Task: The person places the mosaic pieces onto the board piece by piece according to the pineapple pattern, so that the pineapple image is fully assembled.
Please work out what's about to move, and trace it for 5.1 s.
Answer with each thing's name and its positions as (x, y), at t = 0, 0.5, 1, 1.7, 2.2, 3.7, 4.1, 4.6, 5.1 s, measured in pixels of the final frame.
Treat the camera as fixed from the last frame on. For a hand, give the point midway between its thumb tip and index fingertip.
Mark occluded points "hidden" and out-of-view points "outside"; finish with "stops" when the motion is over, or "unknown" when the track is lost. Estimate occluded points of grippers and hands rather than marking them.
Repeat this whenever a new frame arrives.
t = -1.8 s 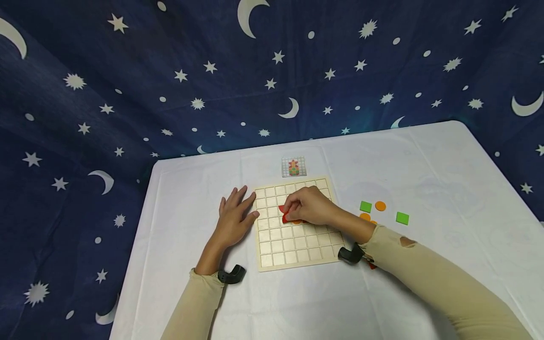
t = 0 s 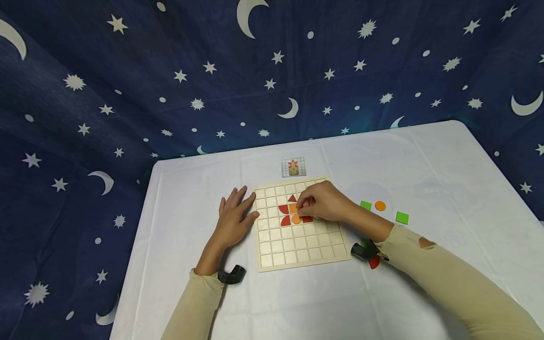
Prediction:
green square tile: (366, 205) (366, 205) (365, 205) (362, 200) (327, 209) (297, 230) stops
right hand: (299, 214) (336, 212) (366, 211) (361, 203) (330, 209) (302, 231) (303, 232) (327, 218) (359, 220)

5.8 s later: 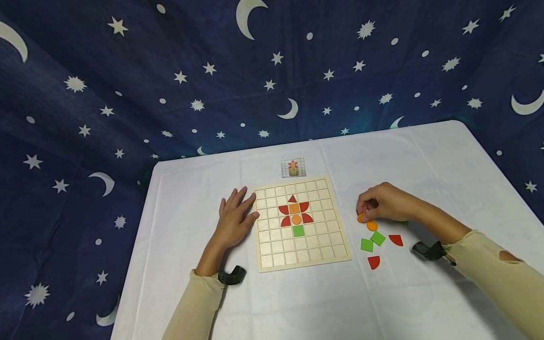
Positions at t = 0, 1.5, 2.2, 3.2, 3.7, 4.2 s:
orange circle tile: (361, 218) (309, 229) stops
right hand: (362, 221) (313, 229) (316, 231) (382, 207) stops

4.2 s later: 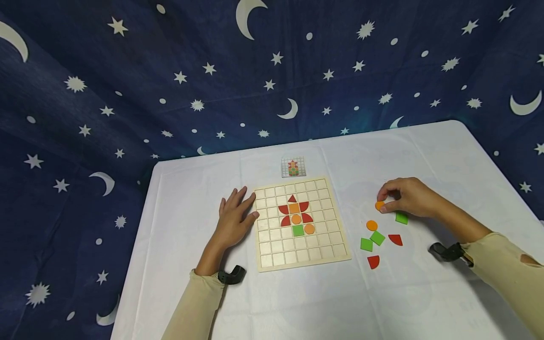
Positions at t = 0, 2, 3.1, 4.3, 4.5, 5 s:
orange circle tile: (380, 206) (287, 233) stops
right hand: (382, 208) (286, 234) (288, 234) (367, 217) (372, 222) (377, 232)

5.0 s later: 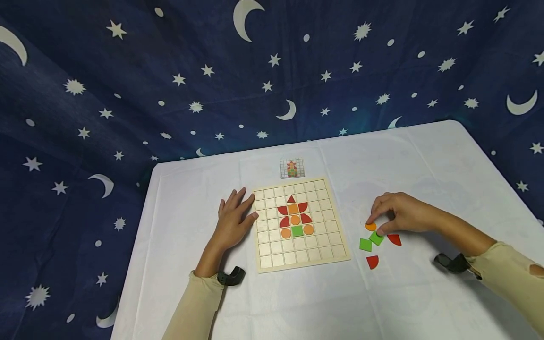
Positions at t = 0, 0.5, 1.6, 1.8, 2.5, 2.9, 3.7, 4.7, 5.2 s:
orange circle tile: (371, 226) (371, 224) (333, 223) (323, 226) (300, 243) stops
right hand: (375, 232) (373, 229) (334, 225) (324, 229) (301, 245) (301, 244) (304, 246) (350, 233) (366, 246)

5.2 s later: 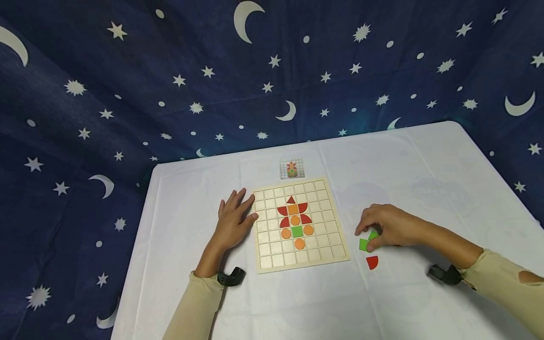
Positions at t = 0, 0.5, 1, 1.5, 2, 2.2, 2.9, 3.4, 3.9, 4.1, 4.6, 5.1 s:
green square tile: (364, 245) (360, 232) (333, 232) (314, 236) (310, 241) stops
green square tile: (374, 235) (374, 235) (374, 235) (374, 235) (374, 235) (374, 235) (374, 235) (374, 235) (371, 229) (364, 225) (332, 220) (296, 234)
right hand: (365, 246) (362, 237) (336, 234) (317, 238) (314, 243) (314, 243) (341, 232) (374, 239) (374, 235) (367, 230) (336, 222) (300, 235)

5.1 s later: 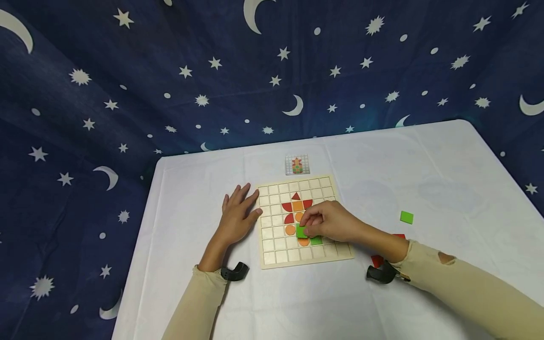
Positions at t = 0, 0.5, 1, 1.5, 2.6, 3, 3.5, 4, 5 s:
green square tile: (302, 231) (292, 242) stops
green square tile: (406, 217) (406, 217) (406, 217) (406, 217) (406, 217) (405, 216) (384, 218) (320, 244) (306, 254)
right hand: (305, 232) (295, 242) (295, 245) (296, 245) (407, 220) (408, 221) (384, 220) (324, 245) (311, 257)

